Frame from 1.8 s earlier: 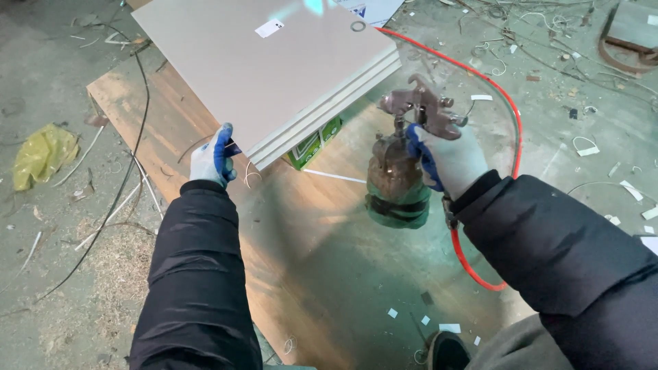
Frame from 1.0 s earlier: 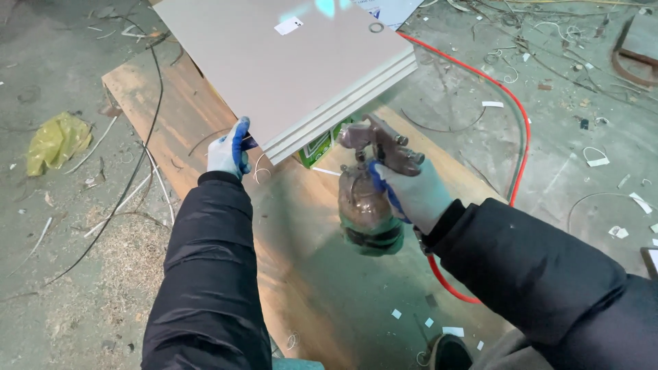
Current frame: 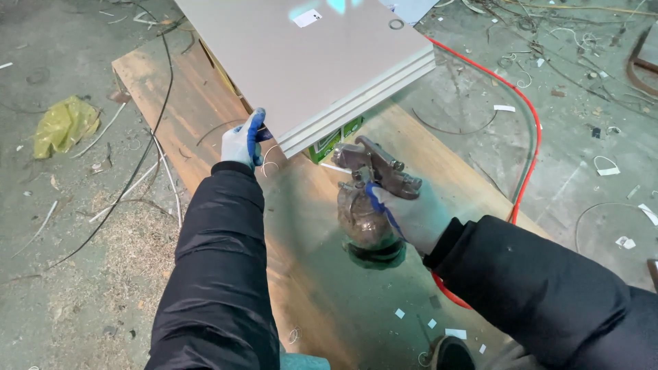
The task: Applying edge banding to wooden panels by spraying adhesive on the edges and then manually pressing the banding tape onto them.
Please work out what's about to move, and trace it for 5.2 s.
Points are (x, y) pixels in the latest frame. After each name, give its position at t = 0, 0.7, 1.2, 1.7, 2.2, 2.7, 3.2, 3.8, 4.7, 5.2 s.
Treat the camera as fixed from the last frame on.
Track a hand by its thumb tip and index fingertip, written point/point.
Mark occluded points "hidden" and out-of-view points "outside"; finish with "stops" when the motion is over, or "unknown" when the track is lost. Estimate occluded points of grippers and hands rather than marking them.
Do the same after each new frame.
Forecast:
metal spray gun with canister: (371, 200) (358, 201) (413, 165) (365, 206) (429, 166) (384, 195) (462, 145) (418, 165) (429, 166) (478, 148)
right hand: (367, 187)/(379, 177) (365, 181)/(373, 175) (413, 153)/(418, 158) (372, 189)/(378, 185) (434, 148)/(439, 156) (404, 148)/(412, 168) (471, 112)/(478, 136) (456, 119)/(460, 144) (440, 142)/(453, 157) (499, 111)/(494, 138)

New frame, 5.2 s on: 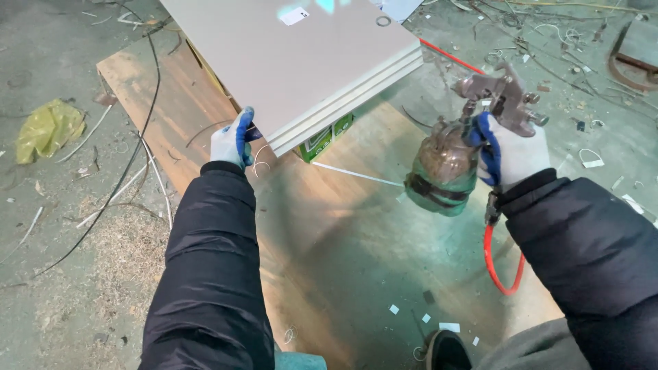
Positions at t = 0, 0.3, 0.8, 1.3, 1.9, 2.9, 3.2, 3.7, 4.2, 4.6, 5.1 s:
metal spray gun with canister: (465, 141) (383, 193) (439, 160) (467, 181) (504, 222) (524, 231) stops
left hand: (251, 109)/(252, 128) (250, 107)/(250, 127) (252, 109)/(254, 129) (248, 112)/(255, 136) (179, 145)/(187, 159) (175, 121)/(167, 98) (393, 55)/(392, 39) unknown
right hand: (484, 104)/(479, 130) (471, 117)/(470, 147) (468, 122)/(470, 148) (484, 167)/(489, 135) (518, 229)/(523, 229) (632, 197)/outside outside unknown

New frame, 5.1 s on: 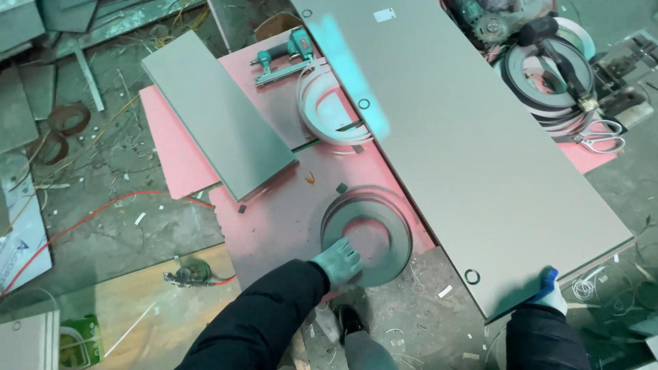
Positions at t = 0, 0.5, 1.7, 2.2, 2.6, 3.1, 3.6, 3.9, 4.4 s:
grey edge banding roll: (367, 236) (331, 276) outside outside (27, 369) (50, 303) (58, 274) (50, 281) (45, 287)
long grey wooden panel: (458, 144) (428, 137) stops
left hand: (358, 273)/(354, 258) (347, 310)/(336, 300) outside outside outside outside outside outside outside
right hand: (551, 265)/(541, 282) (471, 240)/(481, 231) outside outside (22, 369)/(20, 364) (67, 301)/(67, 295) (79, 291)/(77, 278) (73, 291)/(75, 278) (67, 293)/(70, 280)

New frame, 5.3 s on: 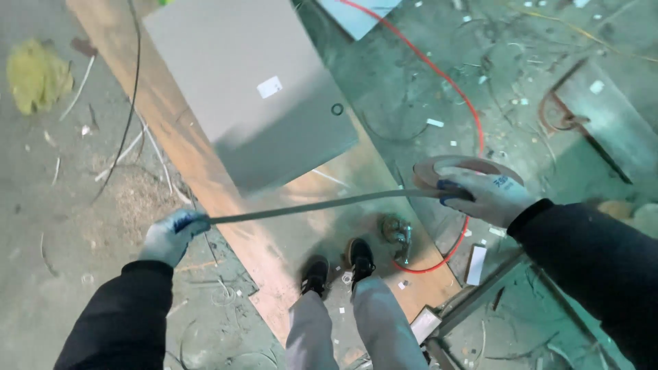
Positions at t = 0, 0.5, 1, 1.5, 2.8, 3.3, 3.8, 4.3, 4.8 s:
grey edge banding roll: (468, 175) outside outside outside outside stops
left hand: (207, 225)/(207, 220) (351, 355)/(351, 322) outside outside outside outside outside outside outside
right hand: (448, 205)/(443, 179) outside outside outside unknown

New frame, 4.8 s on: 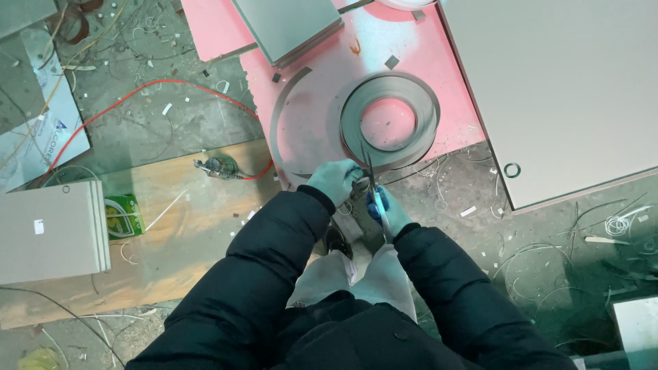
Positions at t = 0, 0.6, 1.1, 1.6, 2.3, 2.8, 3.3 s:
metal scissors: (376, 195) (380, 203) (442, 188) (428, 54) (402, 34) stops
grey edge banding strip: hidden (274, 145) (281, 149) (291, 176) (429, 155) (506, 171) (510, 170)
left hand: (359, 173)/(359, 171) (357, 174)/(357, 172) (366, 208)/(365, 195) (366, 171)/(360, 152) (414, 174)/(404, 171) (430, 201)/(430, 195) (429, 200)/(424, 192)
right hand: (360, 208)/(364, 200) (365, 215)/(378, 221) (417, 198)/(424, 197) (437, 74)/(447, 59) (525, 85)/(511, 89) (639, 44)/(628, 63) (641, 50)/(620, 67)

